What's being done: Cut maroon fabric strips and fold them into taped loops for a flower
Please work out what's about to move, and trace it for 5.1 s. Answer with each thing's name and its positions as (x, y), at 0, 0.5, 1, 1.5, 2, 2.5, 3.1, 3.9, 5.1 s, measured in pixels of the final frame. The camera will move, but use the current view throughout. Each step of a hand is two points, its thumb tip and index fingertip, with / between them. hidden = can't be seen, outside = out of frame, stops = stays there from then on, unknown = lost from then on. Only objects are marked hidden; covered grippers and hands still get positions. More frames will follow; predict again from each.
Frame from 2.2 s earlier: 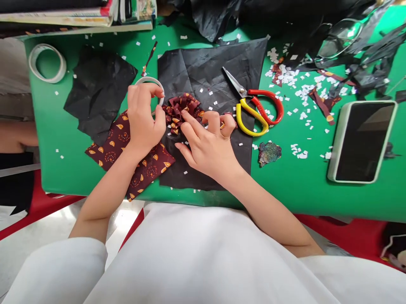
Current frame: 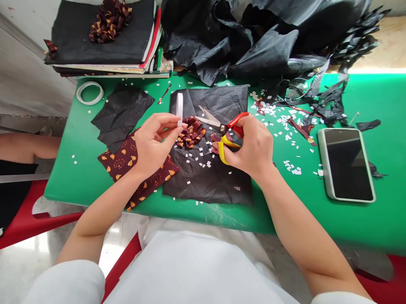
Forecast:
white tape roll: (180, 108) (179, 110) (183, 112) (183, 114) (183, 117) (183, 118) (164, 111) (154, 120) (154, 120)
red and yellow scissors: (226, 132) (218, 136) (220, 135) (218, 136) (217, 138) (216, 140) (250, 120) (249, 126) (249, 126)
maroon fabric strip: (215, 139) (215, 139) (215, 139) (215, 139) (215, 139) (215, 139) (215, 139) (217, 141) (207, 152)
left hand: (182, 128)/(179, 121) (182, 129)/(181, 127) (182, 128)/(178, 126) (182, 133)/(182, 130) (183, 134)/(181, 130) (183, 133)/(181, 132) (165, 119)/(169, 122) (194, 145)/(192, 145) (198, 150)/(193, 149)
right hand: (215, 140)/(227, 128) (211, 144)/(221, 133) (215, 138)/(224, 131) (214, 139)/(223, 134) (217, 135)/(224, 139) (215, 138)/(225, 144) (244, 122)/(258, 121) (211, 142)/(212, 142) (200, 153)/(205, 152)

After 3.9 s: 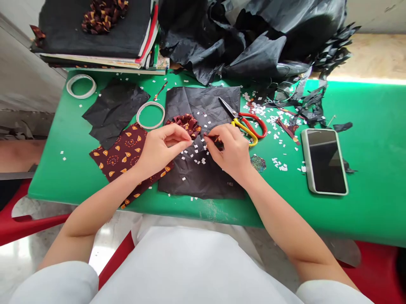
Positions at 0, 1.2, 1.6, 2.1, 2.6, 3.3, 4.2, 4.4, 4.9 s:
maroon fabric strip: (213, 138) (202, 149) (201, 148) (199, 150) (199, 151) (201, 152) (202, 158) stops
left hand: (191, 141)/(188, 140) (194, 146)/(190, 145) (193, 146)/(190, 144) (190, 147)/(190, 146) (190, 148)/(190, 148) (193, 149)/(193, 153) (195, 155)/(195, 158) (195, 155)/(194, 158) (194, 155)/(190, 161)
right hand: (206, 138)/(207, 138) (195, 149)/(201, 148) (196, 149)/(196, 147) (195, 149)/(194, 149) (197, 150)/(194, 153) (201, 149)/(199, 156) (200, 153)/(202, 163) stops

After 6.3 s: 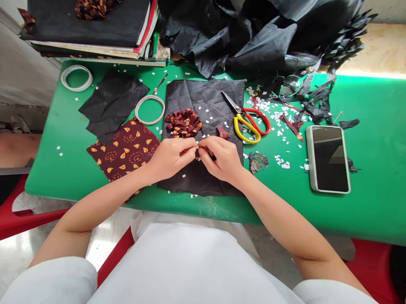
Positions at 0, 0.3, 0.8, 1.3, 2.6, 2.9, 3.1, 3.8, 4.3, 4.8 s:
right hand: (201, 148)/(199, 152) (201, 148)/(201, 156) (204, 150)/(206, 158) (203, 151)/(207, 160) (200, 152)/(201, 161) stops

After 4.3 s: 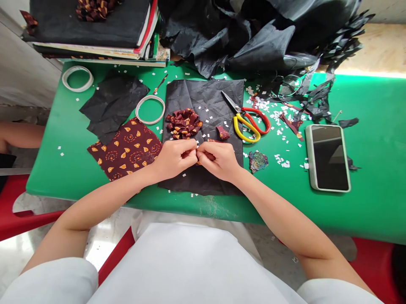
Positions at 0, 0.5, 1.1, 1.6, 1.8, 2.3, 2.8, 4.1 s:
left hand: (192, 150)/(187, 157) (193, 150)/(188, 157) (195, 151)/(191, 158) (194, 151)/(190, 158) (191, 152)/(188, 158) (195, 149)/(197, 151) (198, 146)/(194, 147) (196, 137)/(194, 135)
right hand: (200, 151)/(201, 159) (201, 151)/(203, 159) (202, 152)/(205, 160) (204, 152)/(208, 161) (206, 149)/(209, 158) (206, 141)/(207, 150) (201, 143)/(202, 151) (204, 146)/(199, 152)

